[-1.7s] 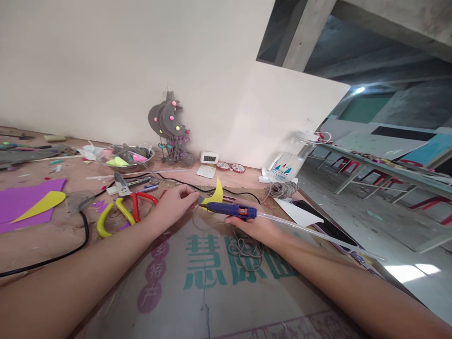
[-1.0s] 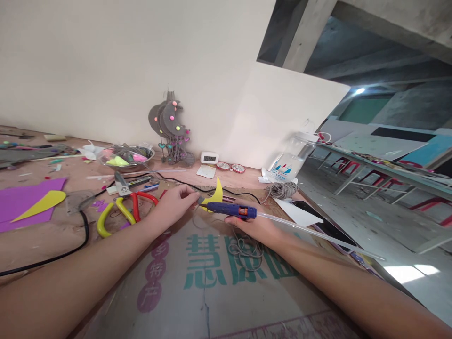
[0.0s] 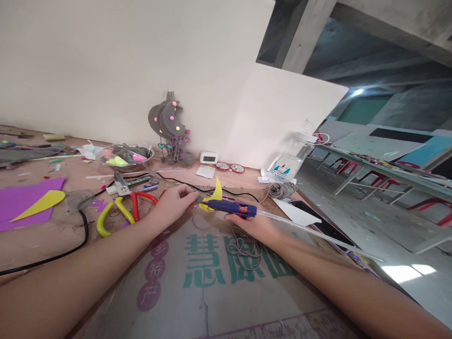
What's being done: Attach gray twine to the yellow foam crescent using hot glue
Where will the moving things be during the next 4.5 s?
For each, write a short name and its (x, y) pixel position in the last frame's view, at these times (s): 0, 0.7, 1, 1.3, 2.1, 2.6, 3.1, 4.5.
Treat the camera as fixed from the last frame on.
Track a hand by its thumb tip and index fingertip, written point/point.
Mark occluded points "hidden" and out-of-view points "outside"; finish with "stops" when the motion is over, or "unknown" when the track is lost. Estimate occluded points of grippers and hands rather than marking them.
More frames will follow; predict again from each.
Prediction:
right hand: (225, 216)/(225, 207) (224, 216)/(223, 204) (225, 215)/(226, 208) (226, 213)/(230, 211) (224, 218)/(222, 204) (224, 218)/(222, 205) (226, 214)/(227, 209) (228, 210)/(233, 210)

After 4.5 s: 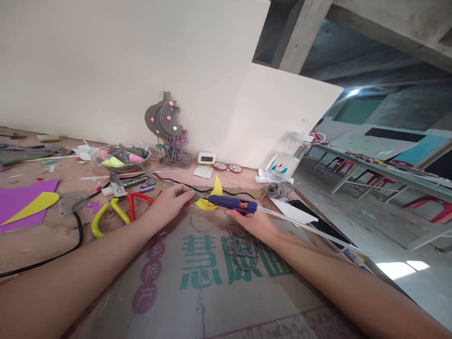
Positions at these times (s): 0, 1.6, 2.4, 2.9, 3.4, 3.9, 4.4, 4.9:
blue hot glue gun: (232, 202) hidden (220, 167) stops
yellow foam crescent: (214, 194) (216, 203) (212, 190) (212, 188) (209, 179) stops
left hand: (194, 192)/(190, 200) (196, 195)/(192, 202) (194, 185)/(189, 194) (194, 185)/(189, 194) (192, 182)/(188, 191) (198, 192)/(194, 198) (197, 193)/(192, 200) (198, 198)/(193, 203)

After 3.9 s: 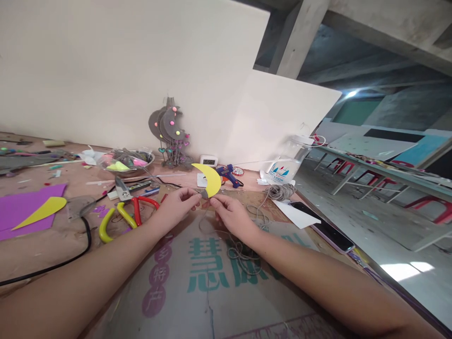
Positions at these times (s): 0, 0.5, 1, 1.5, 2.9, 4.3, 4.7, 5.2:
yellow foam crescent: (213, 179) (211, 180) (214, 182) (218, 195) (227, 214) (230, 212) (224, 222) (213, 230)
loose strand of gray twine: (244, 250) (244, 254) (244, 251) (243, 249) (244, 244) (245, 215) (244, 203) (252, 207)
left hand: (202, 196)/(198, 201) (202, 197)/(196, 204) (203, 201)/(198, 206) (206, 210)/(201, 214) (208, 207)/(205, 213) (208, 208)/(207, 212) (208, 205)/(208, 204) (207, 205)/(209, 202)
right hand: (211, 199)/(207, 207) (206, 212)/(205, 220) (218, 195)/(218, 196) (217, 197)/(216, 199) (225, 192)/(227, 191) (220, 196)/(214, 195) (210, 207)/(215, 212) (213, 203)/(214, 204)

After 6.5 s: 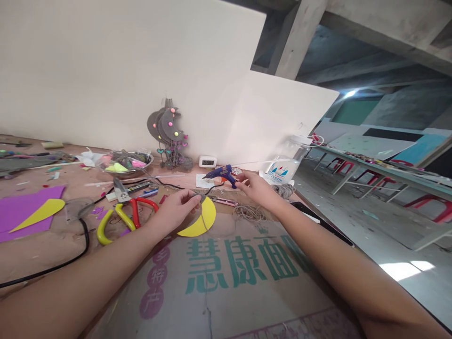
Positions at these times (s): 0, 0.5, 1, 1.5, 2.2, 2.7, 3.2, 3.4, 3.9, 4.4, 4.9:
blue hot glue gun: (222, 173) (220, 174) (232, 168) (220, 170) (240, 200) (232, 210) (231, 212) stops
right hand: (235, 184)/(235, 180) (225, 183)/(226, 178) (228, 176)/(227, 182) (215, 179)/(213, 179) (234, 207)/(230, 208) (226, 217)/(227, 212) (226, 220)/(222, 207) (226, 221)/(222, 207) (226, 220)/(225, 211) (225, 220)/(227, 216) (225, 221)/(225, 215)

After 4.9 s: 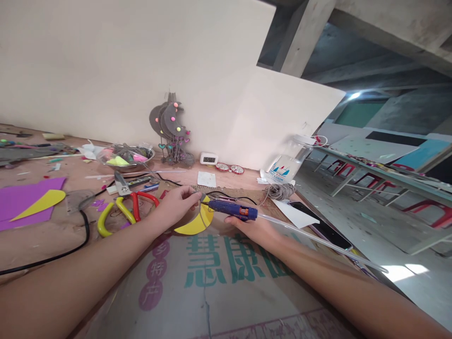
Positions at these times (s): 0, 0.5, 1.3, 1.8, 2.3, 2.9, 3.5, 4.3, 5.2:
blue hot glue gun: (232, 209) (233, 208) (234, 206) (234, 205) (235, 204) (227, 185) (221, 172) (224, 170) (224, 170)

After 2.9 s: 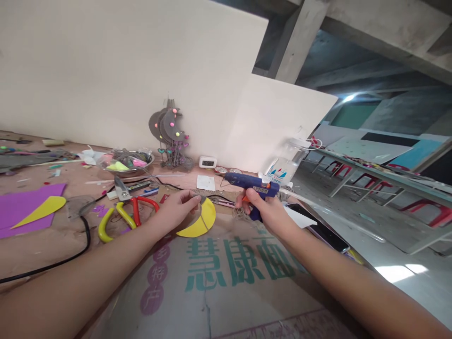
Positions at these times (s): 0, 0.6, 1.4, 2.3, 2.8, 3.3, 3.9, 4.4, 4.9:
blue hot glue gun: (226, 189) (220, 176) stops
yellow foam crescent: (204, 222) (204, 224) (203, 218) (203, 227) (203, 229) (205, 233) stops
loose strand of gray twine: (244, 212) (244, 212) (242, 211) (250, 210) (254, 211) (255, 213) stops
left hand: (202, 198)/(197, 207) (202, 198)/(199, 206) (199, 193)/(194, 203) (203, 201)/(198, 208) (203, 203)/(199, 211) (205, 206)/(200, 214) stops

